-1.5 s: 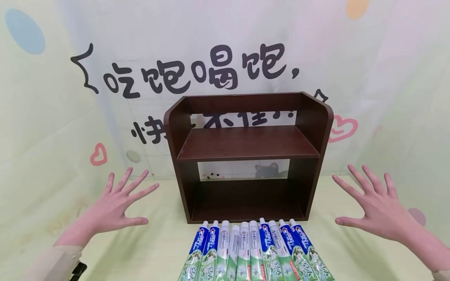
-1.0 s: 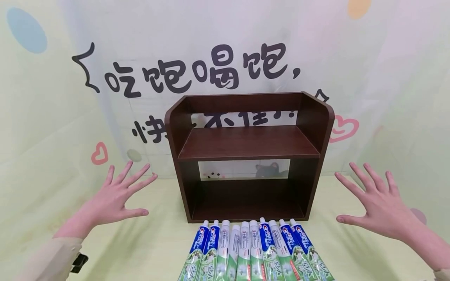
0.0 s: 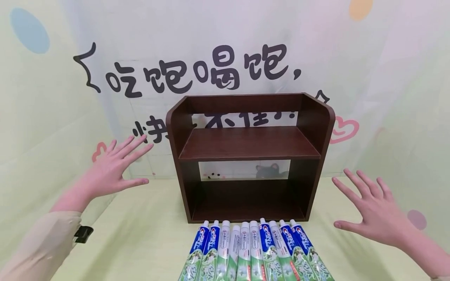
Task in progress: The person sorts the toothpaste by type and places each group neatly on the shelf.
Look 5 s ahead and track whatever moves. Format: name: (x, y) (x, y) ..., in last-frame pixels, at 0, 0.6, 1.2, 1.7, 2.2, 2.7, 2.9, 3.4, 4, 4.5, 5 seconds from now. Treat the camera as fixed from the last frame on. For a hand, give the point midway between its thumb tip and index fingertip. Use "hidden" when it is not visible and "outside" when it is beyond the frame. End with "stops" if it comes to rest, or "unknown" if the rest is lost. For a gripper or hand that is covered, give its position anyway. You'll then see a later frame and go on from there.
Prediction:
left hand: (143, 163) (146, 146) (150, 131) (158, 122) (163, 118) (166, 117) (167, 116) (169, 118) stops
right hand: (326, 201) (318, 210) (308, 214) (304, 217) (299, 221) (297, 227) (295, 228) (294, 233) (294, 237) (295, 240) (300, 243)

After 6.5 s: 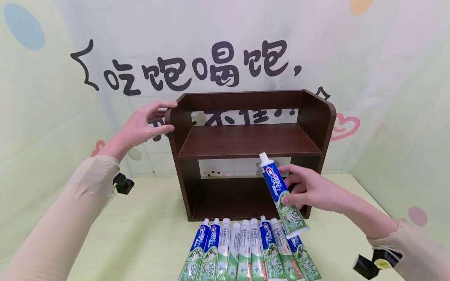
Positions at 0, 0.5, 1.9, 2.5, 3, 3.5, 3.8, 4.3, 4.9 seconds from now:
blue and green Crest toothpaste tube: (281, 196) (262, 164) (212, 123) (206, 124) (197, 128) (194, 130) (194, 130) (192, 132) (190, 134)
right hand: (270, 185) (253, 154) (208, 115) (200, 112) (190, 121) (188, 125) (189, 126) (188, 128) (186, 133)

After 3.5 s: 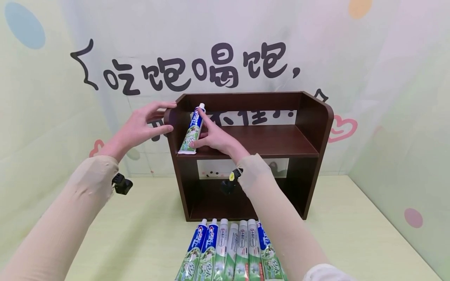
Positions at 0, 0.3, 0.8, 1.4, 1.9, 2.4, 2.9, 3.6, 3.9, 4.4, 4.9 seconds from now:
blue and green Crest toothpaste tube: (193, 130) (193, 130) (191, 132) (189, 134) stops
right hand: (187, 125) (188, 126) (187, 128) (185, 133) (184, 136) (186, 140) (185, 141) (185, 141) (185, 141) (189, 140) (208, 141)

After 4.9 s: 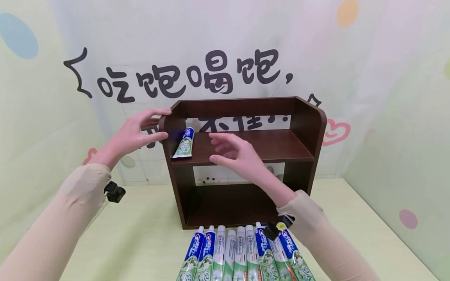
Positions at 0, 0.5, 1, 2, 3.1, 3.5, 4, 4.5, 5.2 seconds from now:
right hand: (203, 147) (224, 167) (248, 185) (271, 204) (278, 222) (278, 229) (279, 239) (277, 244) (276, 243)

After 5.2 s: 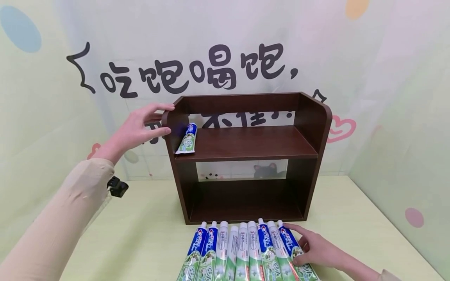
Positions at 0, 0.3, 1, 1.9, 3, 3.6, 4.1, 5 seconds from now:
blue and green Crest toothpaste tube: (295, 253) (295, 253) (295, 253) (294, 252) (296, 248) (286, 240) (280, 228) (269, 202)
right hand: (279, 240) (280, 240) (283, 244) (284, 247) (285, 237) (276, 226) (272, 217) (263, 194)

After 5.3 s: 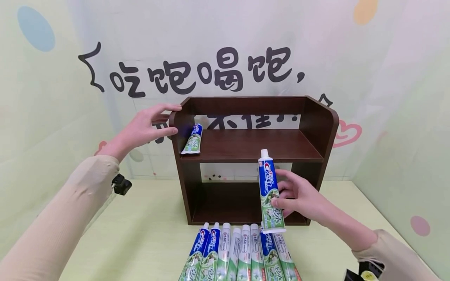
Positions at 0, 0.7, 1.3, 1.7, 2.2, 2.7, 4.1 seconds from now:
blue and green Crest toothpaste tube: (269, 193) (253, 161) (240, 134) (231, 125) (224, 123) (223, 128) (223, 136)
right hand: (263, 185) (247, 155) (235, 130) (226, 120) (219, 118) (218, 122) (215, 133)

